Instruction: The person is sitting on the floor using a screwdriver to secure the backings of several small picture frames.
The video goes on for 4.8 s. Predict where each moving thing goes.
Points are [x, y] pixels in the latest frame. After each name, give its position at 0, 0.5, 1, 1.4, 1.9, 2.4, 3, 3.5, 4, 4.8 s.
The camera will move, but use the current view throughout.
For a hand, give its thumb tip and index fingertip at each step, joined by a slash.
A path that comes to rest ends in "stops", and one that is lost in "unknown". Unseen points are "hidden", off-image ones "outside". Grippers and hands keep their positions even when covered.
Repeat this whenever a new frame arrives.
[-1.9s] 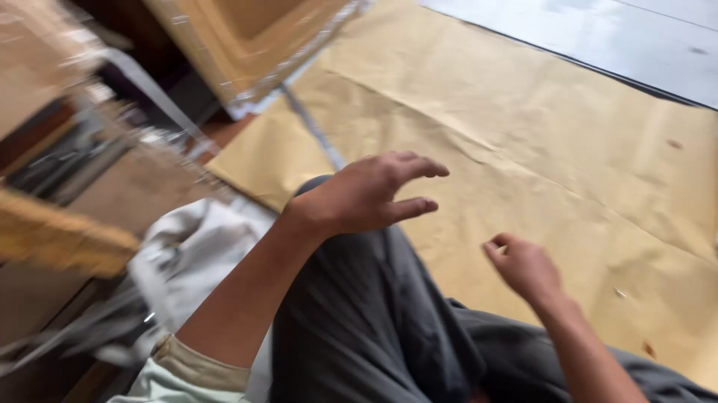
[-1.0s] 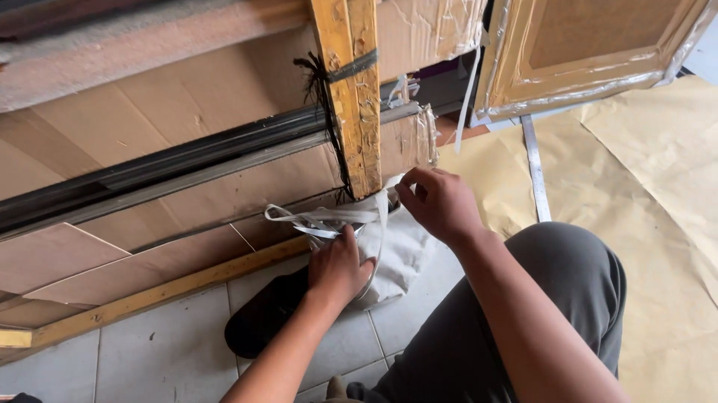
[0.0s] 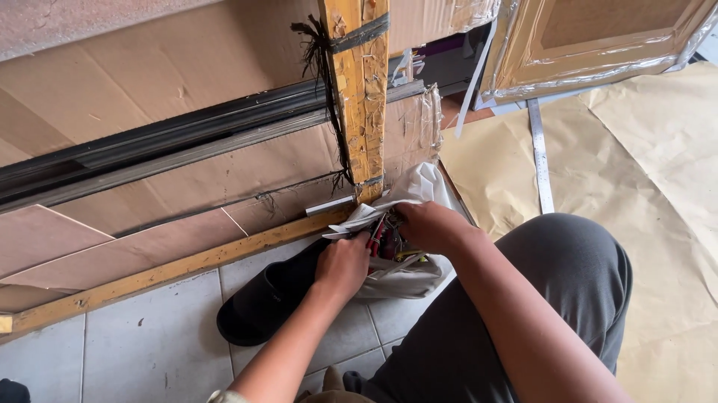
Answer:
white cloth tool bag: [398, 244] [395, 245] [430, 260] [430, 260] hidden hidden hidden hidden hidden hidden
screwdriver with clear and red handle: [375, 241] [375, 240] [436, 182] outside outside outside outside outside outside outside
left hand: [363, 253]/[367, 241] [379, 255]/[377, 249] [443, 158]/[438, 152] outside outside outside outside outside outside outside
right hand: [402, 228]/[403, 222] [397, 197]/[397, 209] [441, 159]/[420, 189] outside outside outside outside outside outside outside

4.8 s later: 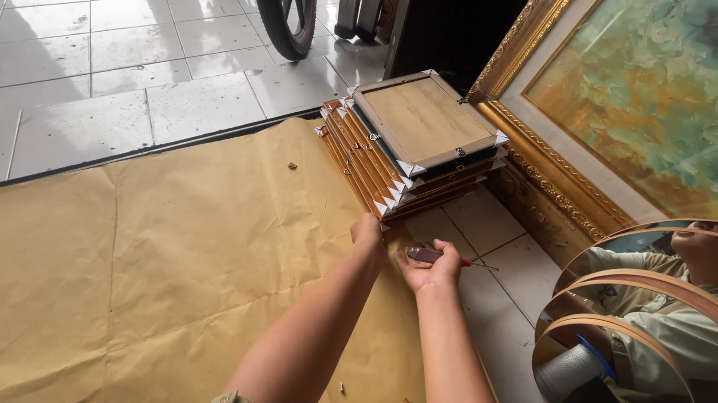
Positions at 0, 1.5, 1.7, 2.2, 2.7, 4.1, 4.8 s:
screwdriver with clear and red handle: [451, 260] [443, 253] [450, 265] [421, 258] [429, 256] outside outside
stack of small picture frames: [412, 149] [357, 182] [355, 188] [337, 193] [339, 193] outside outside
small beige picture frame: [426, 119] [365, 152] [362, 158] [343, 161] [343, 161] outside outside
left hand: [378, 220]/[371, 227] [276, 242]/[278, 232] [248, 220]/[268, 238] [249, 187]/[261, 228] [271, 188]/[267, 224] outside outside
right hand: [439, 240]/[430, 243] [424, 242]/[420, 241] [432, 249]/[422, 246] [413, 245]/[412, 263] [411, 236]/[405, 253] outside outside

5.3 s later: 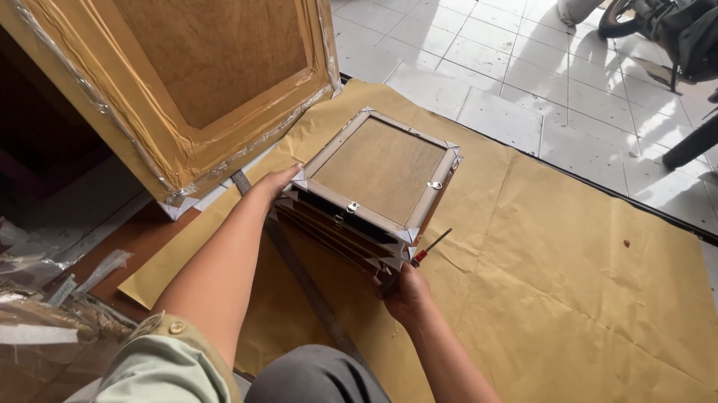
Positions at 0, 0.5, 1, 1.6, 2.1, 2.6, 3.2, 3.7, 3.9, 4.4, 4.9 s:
screwdriver with clear and red handle: [417, 260] [444, 294] [443, 237] [462, 227] [698, 369] outside [655, 380] outside outside outside [711, 370]
stack of small picture frames: [366, 193] [339, 174] stops
small beige picture frame: [379, 172] [384, 172] [384, 172] [400, 170] [600, 230] [598, 328] [543, 312] [532, 309] stops
left hand: [307, 166]/[289, 180] [318, 164]/[315, 164] [327, 168]/[323, 172] [333, 167]/[328, 163] [548, 259]/[529, 251] [565, 361]/[516, 320] [483, 312]/[480, 285] [479, 315]/[481, 299] [493, 334]/[500, 314] [530, 399]/[553, 358] [535, 395]/[560, 358]
right hand: [391, 259]/[388, 260] [413, 295]/[413, 284] [417, 236]/[422, 240] [433, 223]/[439, 228] [662, 344]/[663, 340] [568, 374]/[581, 389] [643, 402]/[644, 398] outside outside outside [703, 376]/[707, 380]

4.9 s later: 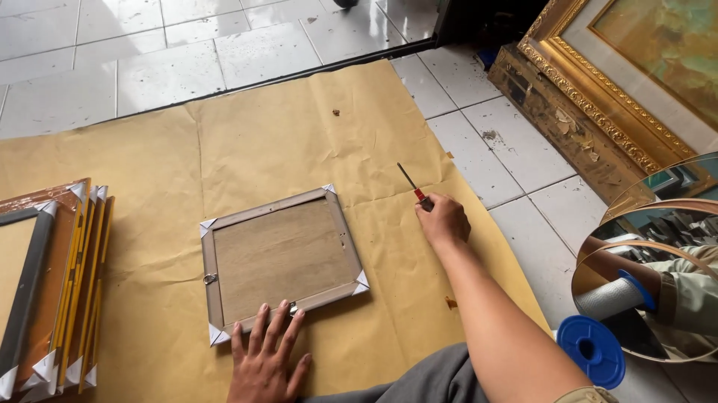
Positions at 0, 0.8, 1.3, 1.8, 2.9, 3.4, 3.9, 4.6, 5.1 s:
screwdriver with clear and red handle: [422, 197] [350, 284] [230, 323] [238, 340] [246, 357] [238, 360] [248, 353] [238, 372] [243, 355]
left hand: [309, 359]/[299, 313] [274, 396]/[255, 328] [229, 401]/[223, 346] [263, 399]/[261, 337] outside/[267, 339] outside/[268, 339] stops
right hand: [420, 207]/[426, 205] [361, 293]/[364, 250] [230, 308]/[234, 253] [228, 335]/[224, 302] [237, 342]/[239, 323] [225, 358]/[229, 329] [245, 334]/[242, 313] [248, 346]/[205, 323] [227, 329]/[242, 310]

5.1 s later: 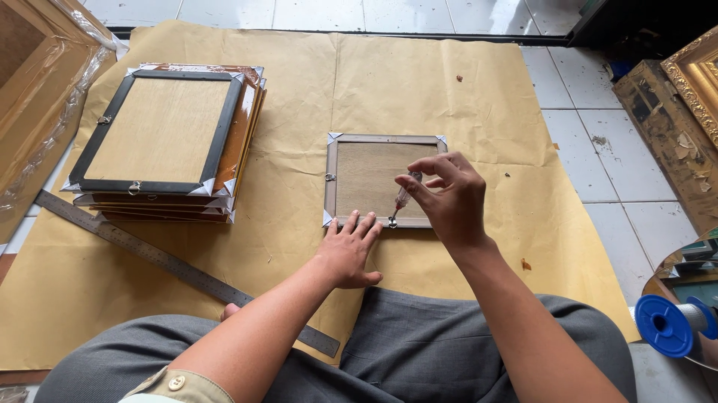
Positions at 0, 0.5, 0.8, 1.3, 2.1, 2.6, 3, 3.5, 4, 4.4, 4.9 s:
screwdriver with clear and red handle: [403, 198] [401, 201] [405, 200] [401, 204] [400, 209] [400, 201] [397, 209] [403, 206] [402, 209] [398, 208] [395, 215]
right hand: [399, 177]/[412, 168] [406, 191]/[390, 166] [408, 172]/[403, 165] [406, 197]/[390, 175] [405, 208]/[401, 204] [378, 219]/[381, 131] [396, 209]/[405, 196] [421, 192]/[394, 205] [395, 184]/[423, 190] [396, 206]/[394, 205] [368, 191]/[392, 135]

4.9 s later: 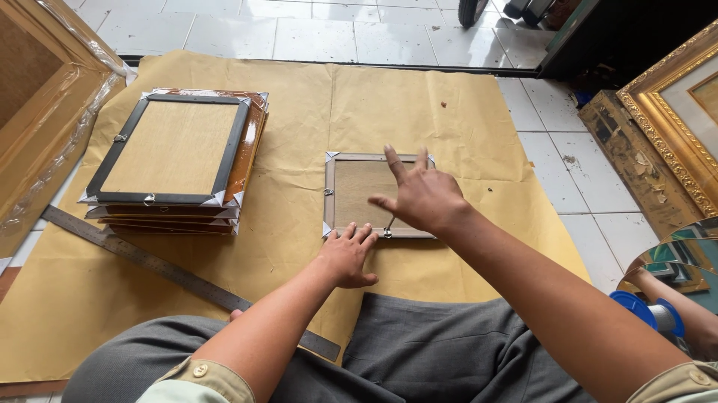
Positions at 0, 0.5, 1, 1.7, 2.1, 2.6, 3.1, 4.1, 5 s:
right hand: [368, 196]/[388, 148] [393, 213]/[386, 199] [362, 192]/[393, 143] [403, 220]/[367, 164] [397, 216]/[408, 207] [399, 218]/[377, 188] [392, 217]/[402, 211] [398, 220]/[411, 212] [373, 198]/[406, 210]

